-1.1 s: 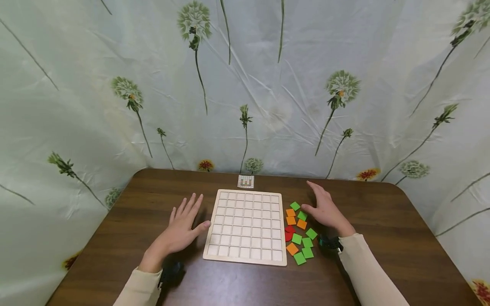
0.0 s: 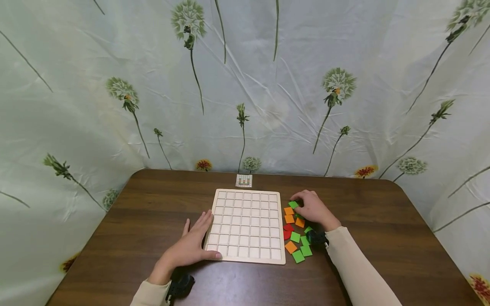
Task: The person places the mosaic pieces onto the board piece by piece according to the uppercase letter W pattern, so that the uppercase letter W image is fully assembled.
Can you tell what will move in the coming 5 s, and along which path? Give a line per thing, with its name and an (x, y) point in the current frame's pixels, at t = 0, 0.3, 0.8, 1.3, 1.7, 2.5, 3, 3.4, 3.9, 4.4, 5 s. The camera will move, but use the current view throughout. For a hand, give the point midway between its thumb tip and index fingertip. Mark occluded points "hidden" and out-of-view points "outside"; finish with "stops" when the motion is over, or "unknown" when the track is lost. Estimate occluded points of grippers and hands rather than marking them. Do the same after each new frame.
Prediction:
green square tile: (293, 204) (293, 203) (289, 199) (279, 201) (272, 203) (267, 211) stops
right hand: (292, 206) (291, 204) (288, 201) (277, 203) (270, 206) (264, 213) (263, 215) (262, 214) (262, 214) (264, 212) (279, 212)

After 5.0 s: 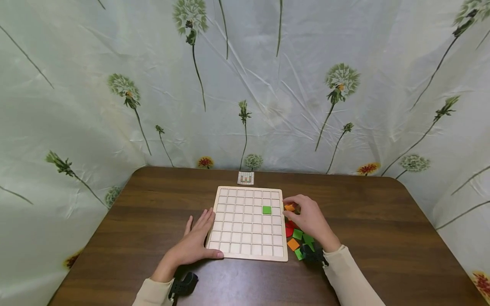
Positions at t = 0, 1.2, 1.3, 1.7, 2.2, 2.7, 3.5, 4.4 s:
orange square tile: (289, 207) (289, 207) (289, 207) (289, 208) (290, 207) (289, 206) (285, 208) (273, 214)
right hand: (281, 210) (293, 206) (291, 206) (290, 208) (290, 209) (289, 208) (285, 210) (272, 216)

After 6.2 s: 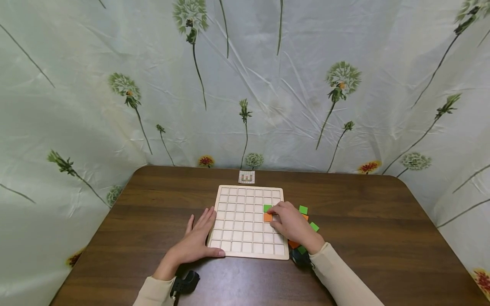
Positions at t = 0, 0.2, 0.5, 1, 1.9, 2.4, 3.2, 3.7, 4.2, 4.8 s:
green square tile: (303, 210) (303, 210) (303, 210) (303, 210) (303, 210) (303, 208) (305, 207) (301, 206) (292, 210) (282, 218)
right hand: (268, 219) (270, 218) (275, 216) (288, 217) (306, 211) (305, 210) (306, 209) (302, 209) (292, 213) (281, 220)

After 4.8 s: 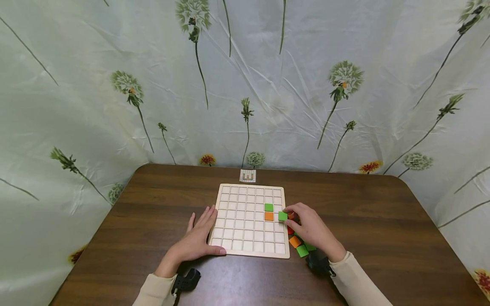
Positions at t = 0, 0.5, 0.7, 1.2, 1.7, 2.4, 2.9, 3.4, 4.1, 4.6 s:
green square tile: (283, 217) (276, 219) (274, 222) (271, 224) stops
right hand: (282, 219) (275, 223) (273, 225) (271, 227) (270, 228) (269, 228) (270, 228) (281, 227) (295, 226) (294, 225)

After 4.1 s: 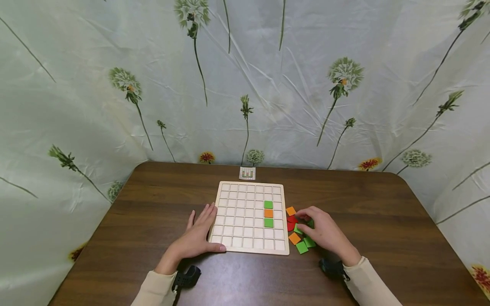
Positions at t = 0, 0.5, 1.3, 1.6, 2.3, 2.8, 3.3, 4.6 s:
red quarter-circle tile: (292, 219) (292, 219) (292, 219) (292, 218) (293, 217) (292, 216) (292, 215) (282, 225)
right hand: (294, 224) (294, 222) (294, 221) (293, 220) (290, 219) (290, 219) (289, 218) (278, 229)

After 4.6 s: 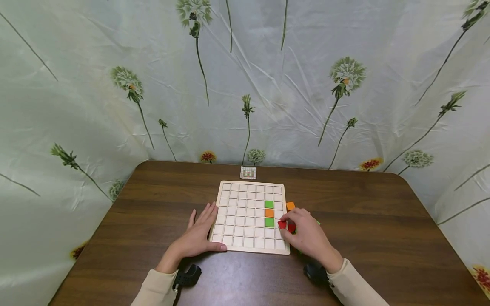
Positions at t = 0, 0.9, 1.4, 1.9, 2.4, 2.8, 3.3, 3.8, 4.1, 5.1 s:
red quarter-circle tile: (283, 224) (273, 232) stops
right hand: (279, 229) (270, 236) (269, 234) (269, 235) (273, 232) (283, 227) (296, 222) (310, 221) (314, 223) (314, 225)

